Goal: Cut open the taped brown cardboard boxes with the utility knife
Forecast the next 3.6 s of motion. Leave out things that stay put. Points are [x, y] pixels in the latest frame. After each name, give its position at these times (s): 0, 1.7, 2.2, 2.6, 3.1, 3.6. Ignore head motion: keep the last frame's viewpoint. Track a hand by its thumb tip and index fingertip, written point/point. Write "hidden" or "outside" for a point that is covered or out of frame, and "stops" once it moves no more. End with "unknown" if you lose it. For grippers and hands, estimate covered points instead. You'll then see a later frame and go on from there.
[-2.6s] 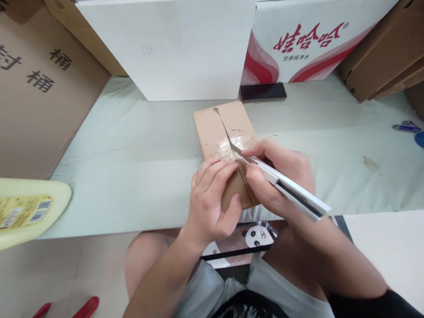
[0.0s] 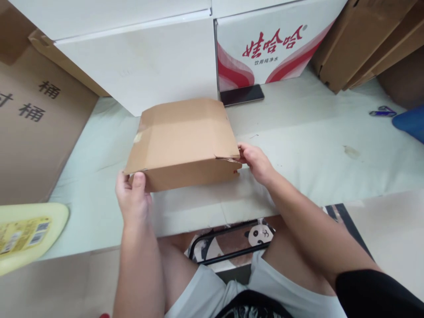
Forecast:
small brown cardboard box: [184, 146] [210, 223] [178, 170] [161, 141] outside outside
right hand: [237, 151]/[229, 156] [268, 163]/[230, 172] [248, 143]/[234, 142] [237, 165]/[229, 155] outside outside

